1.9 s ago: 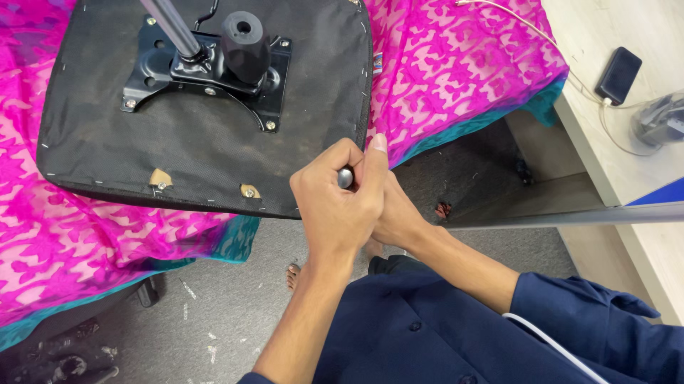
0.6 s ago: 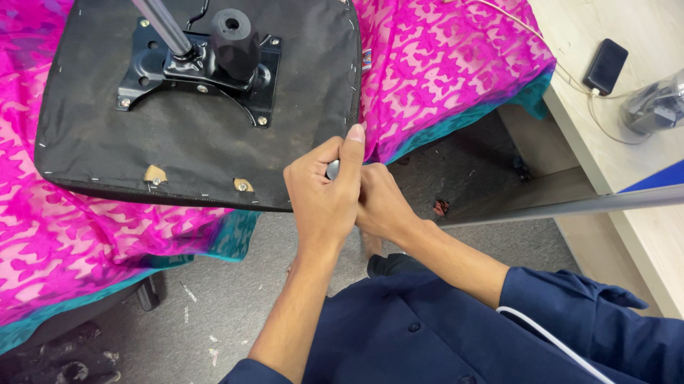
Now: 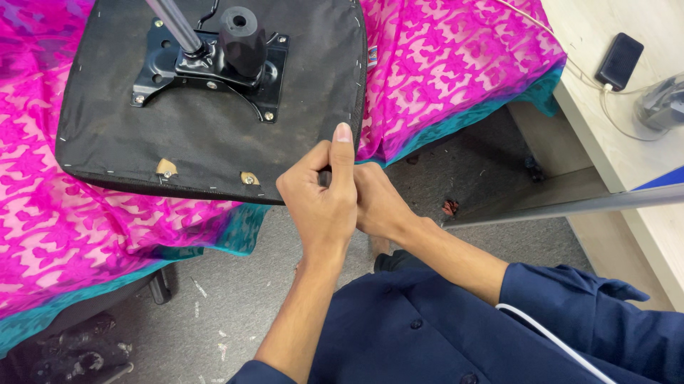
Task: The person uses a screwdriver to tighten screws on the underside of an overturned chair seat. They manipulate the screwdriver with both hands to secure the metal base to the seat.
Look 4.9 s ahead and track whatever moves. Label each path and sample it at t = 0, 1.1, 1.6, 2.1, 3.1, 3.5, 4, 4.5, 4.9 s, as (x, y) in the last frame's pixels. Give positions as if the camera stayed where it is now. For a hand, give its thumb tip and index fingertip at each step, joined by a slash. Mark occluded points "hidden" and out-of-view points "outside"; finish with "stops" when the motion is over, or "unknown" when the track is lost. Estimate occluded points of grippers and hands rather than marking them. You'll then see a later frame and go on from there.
screwdriver with dark handle and silver cap: (325, 177) (309, 163) (304, 170) (322, 165) (330, 167) (332, 178) (341, 178) (340, 179) (347, 176)
left hand: (343, 131)/(354, 173) (343, 127)/(332, 181) (317, 121)/(320, 163) (345, 126)/(338, 175) (354, 140)/(344, 173) (351, 148)/(335, 186) (359, 151)/(346, 187) (363, 147)/(348, 192) (374, 152)/(348, 189)
right hand: (332, 197)/(337, 191) (329, 197)/(330, 194) (334, 201)/(330, 197) (337, 197)/(331, 192) (323, 187)/(327, 168) (328, 196)/(337, 185) (327, 197)/(336, 183) (335, 197)/(338, 188) (334, 195)/(345, 190)

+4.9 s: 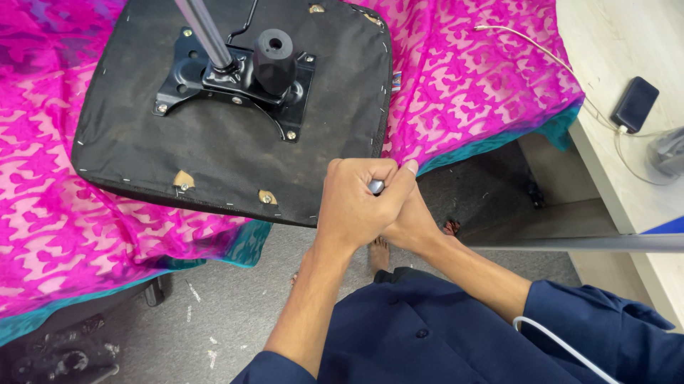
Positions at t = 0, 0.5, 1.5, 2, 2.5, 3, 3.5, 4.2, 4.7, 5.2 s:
screwdriver with dark handle and silver cap: (376, 187) (371, 180) (383, 206) (368, 194) (359, 199) (363, 186) (351, 179) (351, 180) (346, 177) (319, 187)
left hand: (410, 165)/(381, 198) (402, 150)/(386, 183) (418, 186)/(400, 217) (388, 174)/(378, 194) (387, 174)/(383, 213) (400, 153)/(379, 192) (379, 152)/(371, 177) (377, 154)/(363, 195) (365, 149)/(359, 185) (328, 158)/(330, 194)
right hand: (359, 204)/(370, 200) (363, 201)/(368, 198) (356, 216)/(364, 206) (343, 205)/(354, 189) (354, 212)/(348, 204) (337, 203)/(343, 176) (339, 203)/(338, 174) (339, 203)/(342, 177) (337, 205)/(332, 166) (336, 206)/(338, 191)

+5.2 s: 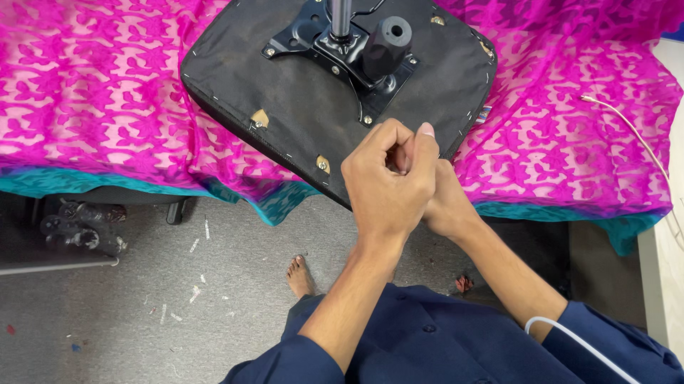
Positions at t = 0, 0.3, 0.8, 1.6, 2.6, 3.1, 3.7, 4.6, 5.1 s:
screwdriver with dark handle and silver cap: (393, 160) (420, 154) (398, 160) (417, 168) (349, 149) (294, 117) (295, 107) (305, 106) (350, 85)
left hand: (426, 128)/(410, 163) (462, 146)/(433, 170) (431, 127)/(420, 161) (460, 149)/(434, 186) (383, 114)/(372, 160) (320, 79)/(313, 133) (321, 71)/(309, 123) (336, 71)/(323, 122) (387, 83)/(355, 83)
right hand: (394, 189)/(400, 178) (390, 187)/(402, 155) (399, 190)/(403, 193) (404, 190)/(406, 196) (384, 212)/(385, 184) (386, 204)/(385, 187) (397, 198)/(394, 190) (399, 195)/(396, 187) (366, 172)/(371, 124)

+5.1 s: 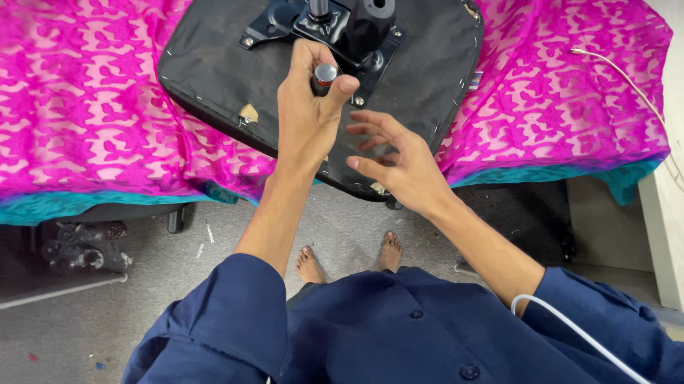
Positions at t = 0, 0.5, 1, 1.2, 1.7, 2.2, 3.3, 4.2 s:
screwdriver with dark handle and silver cap: (324, 79) (342, 101) (341, 106) (330, 98) (350, 108) hidden (346, 96) (338, 114)
left hand: (361, 73)/(330, 76) (348, 50)/(356, 69) (353, 58)/(351, 112) (350, 65)/(347, 88) (389, 98)/(380, 82) (355, 83)/(371, 82) (358, 99)/(355, 62) (367, 113)/(354, 86)
right hand: (352, 166)/(353, 116) (337, 136)/(340, 123) (334, 143)/(336, 120) (334, 140)/(331, 118) (333, 125)/(331, 107) (343, 134)/(340, 104) (331, 133)/(329, 104) (330, 135)/(340, 118)

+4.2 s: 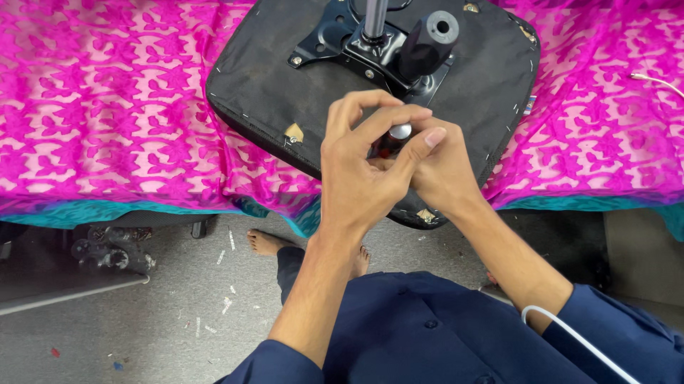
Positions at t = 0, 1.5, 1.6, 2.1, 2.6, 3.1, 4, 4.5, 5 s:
screwdriver with dark handle and silver cap: (395, 139) (399, 153) (401, 144) (396, 149) (389, 134) (412, 124) (404, 138) (420, 163) (425, 174)
left hand: (435, 144)/(422, 116) (436, 156)/(421, 125) (428, 151)/(411, 115) (434, 150)/(420, 116) (411, 129)/(415, 117) (445, 109)/(438, 105) (443, 129)/(423, 148) (446, 167)/(439, 154) (445, 187)/(440, 159)
right hand: (381, 157)/(391, 140) (371, 165)/(375, 137) (375, 168)/(377, 136) (371, 165)/(381, 151) (384, 160)/(387, 125) (400, 156)/(414, 117) (385, 162)/(403, 158) (392, 170)/(410, 164) (397, 179)/(414, 169)

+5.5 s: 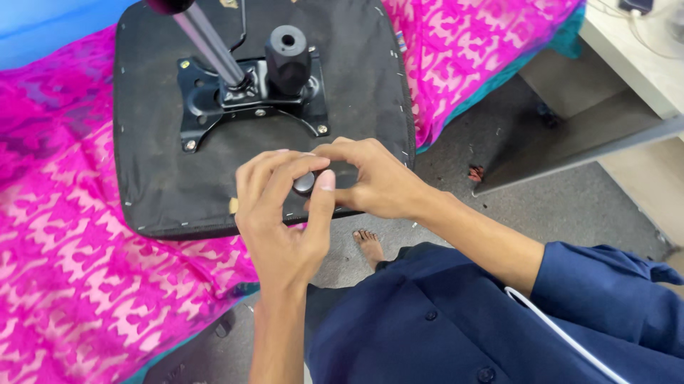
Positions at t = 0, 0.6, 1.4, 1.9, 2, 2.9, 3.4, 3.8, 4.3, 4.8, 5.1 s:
screwdriver with dark handle and silver cap: (305, 183) (276, 189) (288, 177) (303, 176) (300, 175) (333, 155) (328, 162) (317, 162) (303, 161) (290, 161) (286, 166)
left hand: (326, 178)/(322, 163) (288, 191)/(280, 169) (300, 185)/(271, 158) (320, 184)/(286, 163) (318, 182)/(284, 160) (340, 176)/(325, 145) (331, 181)/(320, 157) (304, 199)/(303, 171) (277, 200)/(276, 178) (286, 189)/(281, 171) (284, 189)/(281, 174)
right hand: (318, 205)/(309, 168) (291, 212)/(272, 183) (299, 205)/(281, 187) (302, 195)/(296, 180) (302, 199)/(292, 182) (317, 180)/(312, 172) (310, 185)/(308, 176) (297, 178)/(293, 166) (286, 184)/(278, 171) (285, 188)/(278, 169) (280, 185)/(278, 171)

